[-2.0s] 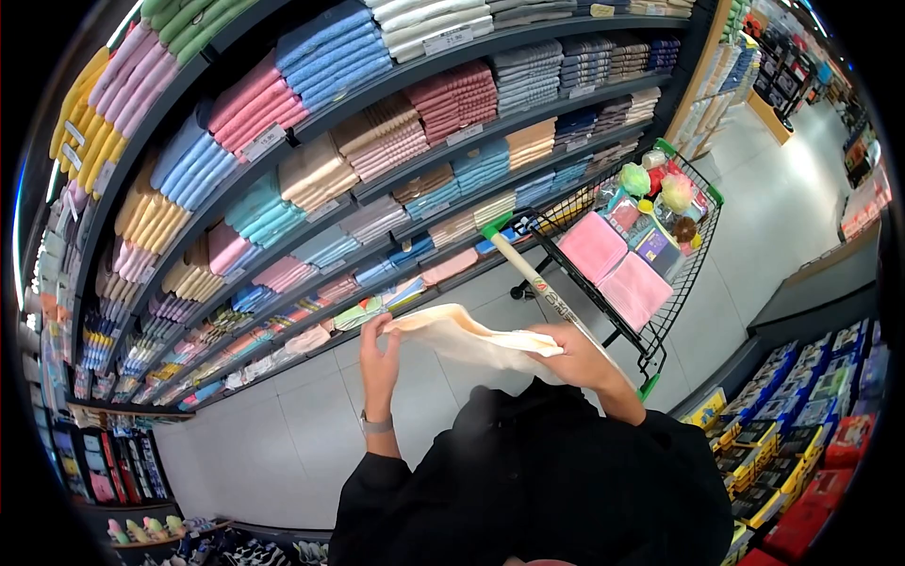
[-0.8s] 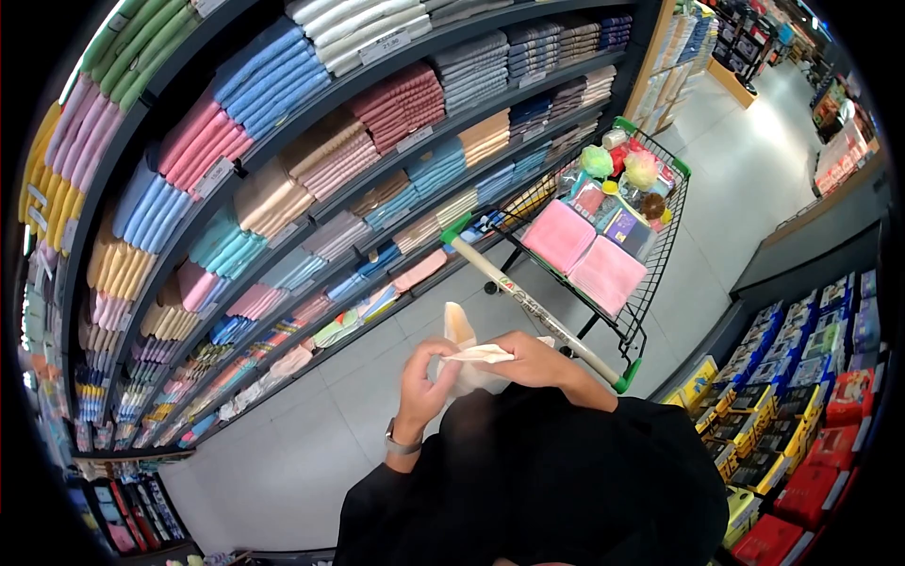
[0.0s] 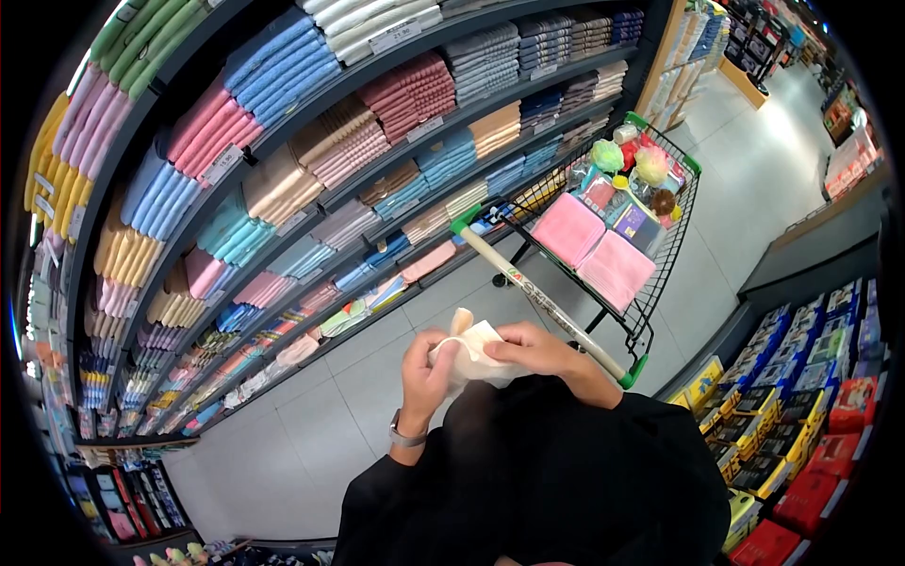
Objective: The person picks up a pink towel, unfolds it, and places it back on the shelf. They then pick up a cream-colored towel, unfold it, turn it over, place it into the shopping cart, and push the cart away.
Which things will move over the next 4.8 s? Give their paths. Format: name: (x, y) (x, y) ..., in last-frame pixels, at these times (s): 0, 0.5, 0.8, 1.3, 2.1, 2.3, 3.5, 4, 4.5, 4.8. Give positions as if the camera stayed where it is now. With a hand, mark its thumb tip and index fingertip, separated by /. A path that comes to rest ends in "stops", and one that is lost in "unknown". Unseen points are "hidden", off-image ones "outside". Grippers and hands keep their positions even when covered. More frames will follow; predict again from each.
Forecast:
cream-colored towel: (475, 351) (479, 345) (484, 336) (465, 357) (417, 373) (399, 373) (381, 345) (418, 311) (449, 274) (451, 268)
left hand: (453, 344)/(451, 345) (460, 349)/(456, 345) (473, 377)/(468, 375) (457, 347)/(453, 346) (419, 381)/(412, 379) (402, 399)/(397, 395) (321, 369)/(317, 359) (334, 321)/(331, 312) (363, 287)/(356, 281) (363, 292)/(358, 284)
right hand: (487, 344)/(476, 353) (490, 332)/(477, 339) (506, 309)/(491, 314) (477, 344)/(466, 354) (426, 370)/(425, 366) (412, 361)/(408, 357) (432, 329)/(423, 316) (466, 319)/(459, 314) (510, 267)/(498, 257) (512, 251)/(503, 243)

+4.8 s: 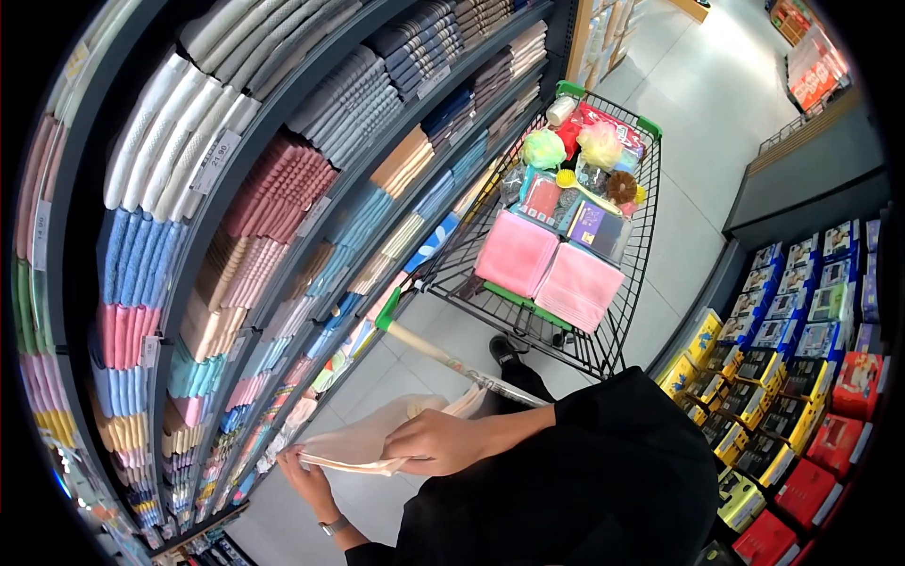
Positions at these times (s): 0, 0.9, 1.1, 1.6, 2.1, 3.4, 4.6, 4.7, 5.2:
cream-colored towel: (368, 441) (362, 420) (358, 414) (318, 463) (292, 508) (294, 536) (331, 510) stops
left hand: (310, 455)/(302, 451) (310, 497)/(301, 492) (310, 502)/(302, 503) (277, 511)/(271, 510) (271, 537)/(270, 533) (290, 525)/(279, 518) (314, 507)/(310, 506) stops
right hand: (403, 467)/(392, 460) (395, 371)/(399, 379) (393, 346)/(388, 349) (353, 370)/(349, 375) (300, 443)/(306, 444) (280, 528)/(288, 524) (321, 503)/(334, 506) (321, 504)/(337, 505) (319, 519)/(331, 511)

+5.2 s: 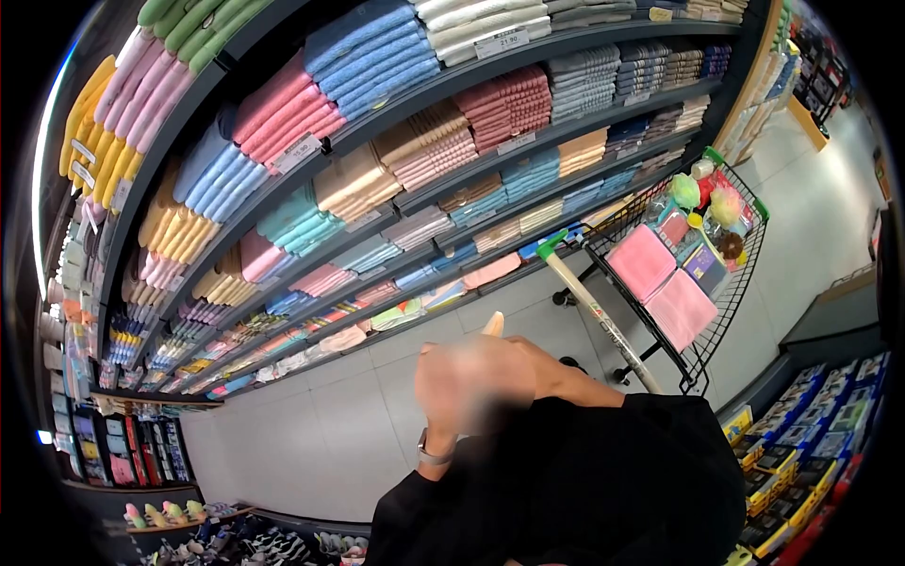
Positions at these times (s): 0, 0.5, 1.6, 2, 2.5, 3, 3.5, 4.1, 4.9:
cream-colored towel: (484, 362) (481, 372) (462, 336) (456, 334) (462, 360) (484, 324) (450, 333) (465, 368) (493, 350)
left hand: (464, 361)/(457, 364) (479, 392)/(474, 390) (364, 382)/(360, 382) (394, 344)/(383, 340) (455, 339)/(455, 321) (431, 365)/(432, 362) (373, 357)/(374, 351) (465, 360)/(469, 351) (468, 361)/(466, 348)
right hand: (475, 370)/(486, 369) (492, 354)/(487, 346) (559, 259)/(550, 258) (536, 296)/(532, 286) (460, 353)/(461, 350) (506, 298)/(500, 298) (535, 288)/(528, 282) (463, 375)/(450, 353) (501, 326)/(495, 331)

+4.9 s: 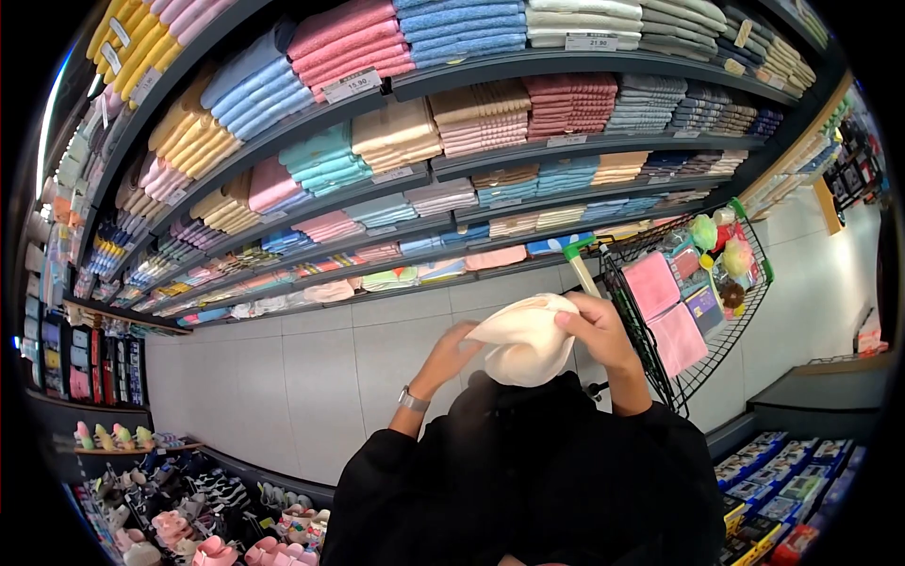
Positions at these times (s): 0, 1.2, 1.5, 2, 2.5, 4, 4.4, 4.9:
cream-colored towel: (525, 338) (472, 316) (485, 314) (489, 320) (498, 334) (511, 366) (551, 340) (593, 300)
left hand: (486, 344)/(485, 329) (472, 322)/(469, 298) (484, 342)/(478, 302) (483, 336)/(486, 307) (481, 341)/(485, 318) (474, 366)/(476, 323) (498, 349)/(500, 344) (451, 337)/(453, 332)
right hand: (557, 315)/(545, 320) (467, 350)/(468, 301) (476, 350)/(477, 298) (486, 351)/(483, 305) (506, 335)/(490, 326) (496, 345)/(472, 334) (567, 310)/(543, 290) (687, 227)/(673, 216)

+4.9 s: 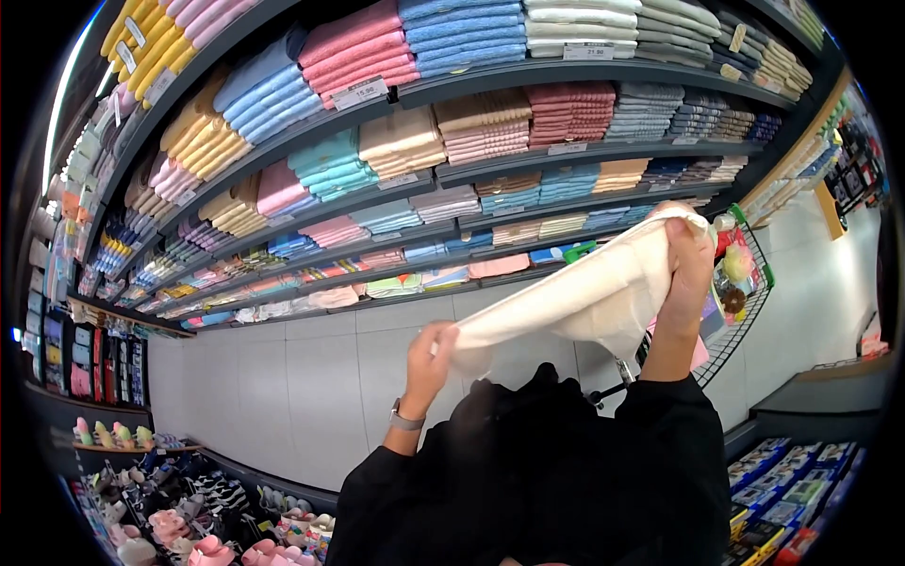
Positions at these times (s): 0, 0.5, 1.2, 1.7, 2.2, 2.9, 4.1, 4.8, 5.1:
cream-colored towel: (587, 294) (537, 316) (459, 347) (493, 333) (502, 334) (414, 327) (423, 348) (518, 315) (513, 315)
left hand: (452, 333)/(454, 329) (395, 331)/(395, 322) (413, 331)/(414, 319) (471, 347)/(479, 332) (473, 346)/(479, 329) (368, 305)/(368, 287) (326, 329)/(333, 325) (520, 315)/(538, 301) (464, 282)/(470, 258)
right hand: (674, 220)/(661, 211) (649, 281)/(640, 276) (551, 329)/(546, 311) (484, 355)/(483, 337) (502, 342)/(485, 323) (475, 382)/(460, 348) (510, 347)/(505, 342) (493, 339)/(488, 297) (507, 307)/(504, 287)

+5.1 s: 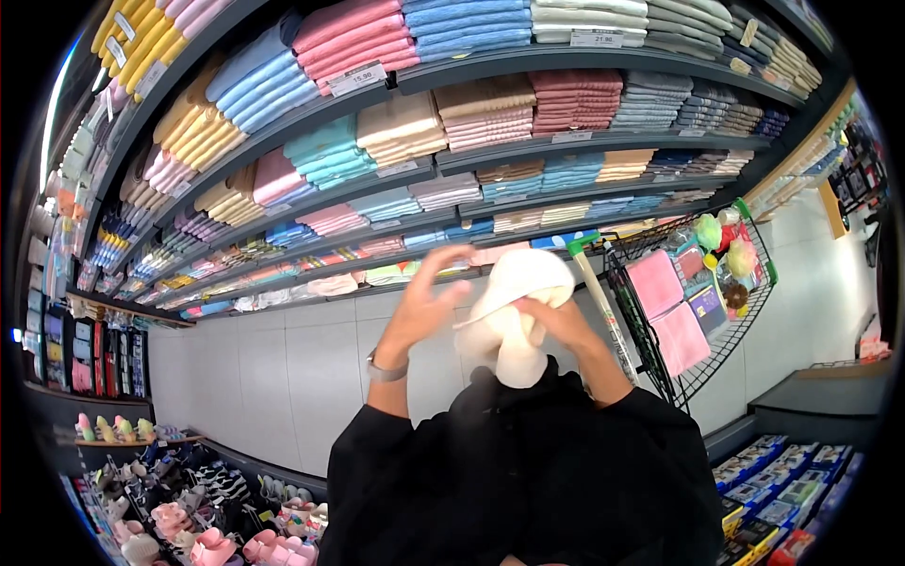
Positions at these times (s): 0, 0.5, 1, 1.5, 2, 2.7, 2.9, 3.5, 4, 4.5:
cream-colored towel: (516, 311) (517, 287) (506, 308) (461, 339) (500, 365) (518, 313) (536, 303) (557, 296) (596, 331) (519, 333)
left hand: (466, 279)/(472, 253) (428, 313)/(473, 296) (409, 290)/(423, 276) (455, 354)/(459, 352) (457, 372)/(458, 370) (445, 319)/(448, 315) (421, 310)/(424, 305) (401, 322)/(400, 316) (391, 329)/(395, 321) (390, 347)/(395, 355)
right hand: (510, 303)/(507, 282) (552, 257)/(532, 242) (557, 307)/(558, 281) (532, 329)/(520, 284) (518, 341)/(483, 328) (558, 297)/(548, 286) (616, 274)/(609, 261) (671, 250)/(667, 238) (756, 306)/(719, 295) (617, 253)/(603, 246)

